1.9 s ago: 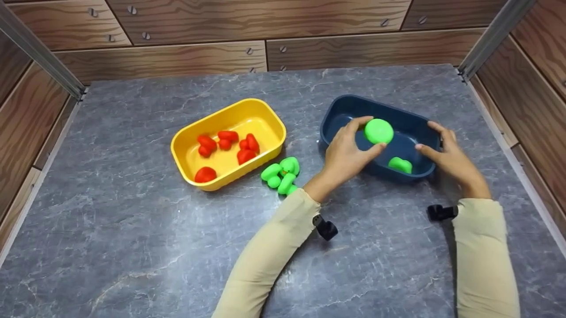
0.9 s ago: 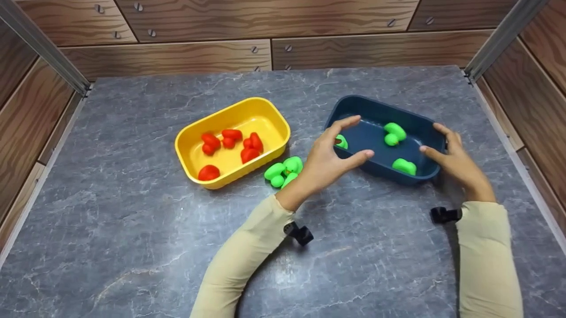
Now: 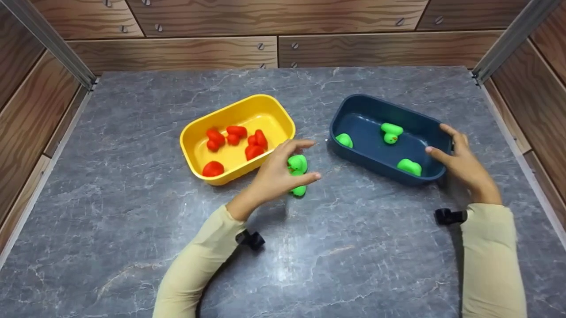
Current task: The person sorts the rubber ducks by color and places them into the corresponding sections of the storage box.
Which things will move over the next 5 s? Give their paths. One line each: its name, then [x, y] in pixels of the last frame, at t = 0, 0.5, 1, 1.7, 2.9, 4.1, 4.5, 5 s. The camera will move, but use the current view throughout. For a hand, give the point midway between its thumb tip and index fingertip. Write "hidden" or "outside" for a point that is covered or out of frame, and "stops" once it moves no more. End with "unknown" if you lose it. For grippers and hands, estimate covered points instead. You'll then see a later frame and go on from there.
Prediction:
green rubber duck: [299, 188] [299, 188] [298, 184] [298, 185] [310, 182] [356, 155] [365, 146] [374, 141]
left hand: [324, 164] [307, 177] [307, 185] [306, 188] [313, 184] [357, 159] [366, 151] [375, 148]

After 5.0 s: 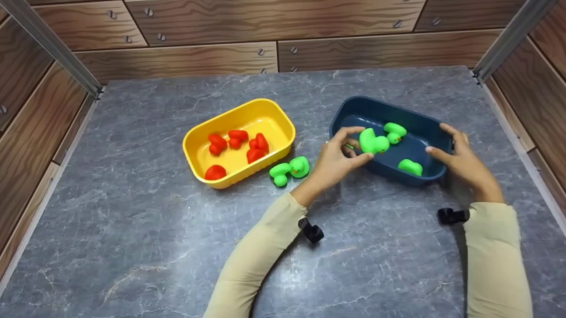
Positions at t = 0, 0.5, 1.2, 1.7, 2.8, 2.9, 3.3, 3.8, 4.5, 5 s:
green rubber duck: [373, 142] [393, 146] stops
left hand: [374, 148] [376, 153] [350, 148] [322, 144] [313, 167] [312, 168] [309, 169] [306, 170] [309, 172] [313, 169]

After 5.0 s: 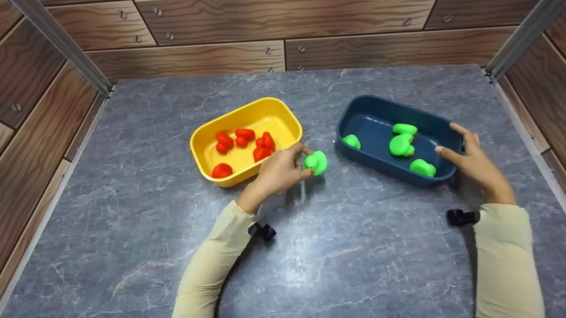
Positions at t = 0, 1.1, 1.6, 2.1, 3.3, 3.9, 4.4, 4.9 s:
green rubber duck: [316, 163] [372, 148] [396, 143] [395, 135] [372, 144] stops
left hand: [319, 168] [374, 155] [396, 151] [398, 144] [363, 143] [325, 156] [310, 172] [302, 177]

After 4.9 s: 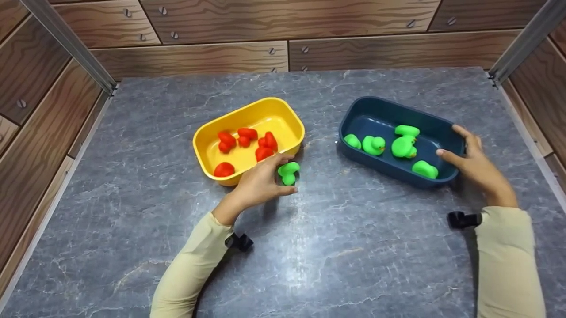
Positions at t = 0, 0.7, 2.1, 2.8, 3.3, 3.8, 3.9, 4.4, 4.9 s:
green rubber duck: [288, 172] [288, 173] [294, 175] [315, 162] [335, 145] [361, 141] [365, 138] [377, 129] [385, 129]
left hand: [304, 178] [300, 181] [304, 180] [323, 169] [344, 153] [368, 148] [372, 147] [385, 137] [394, 136]

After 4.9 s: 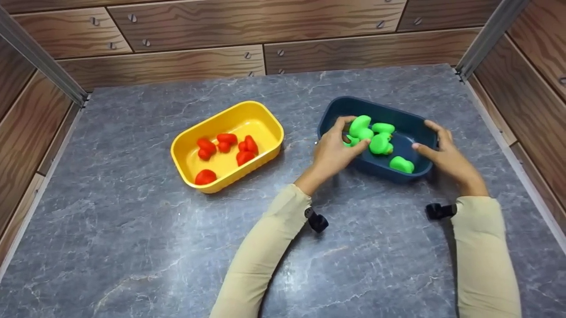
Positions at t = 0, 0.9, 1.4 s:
green rubber duck: [361, 128] [366, 125] [376, 144]
left hand: [370, 134] [374, 132] [382, 136]

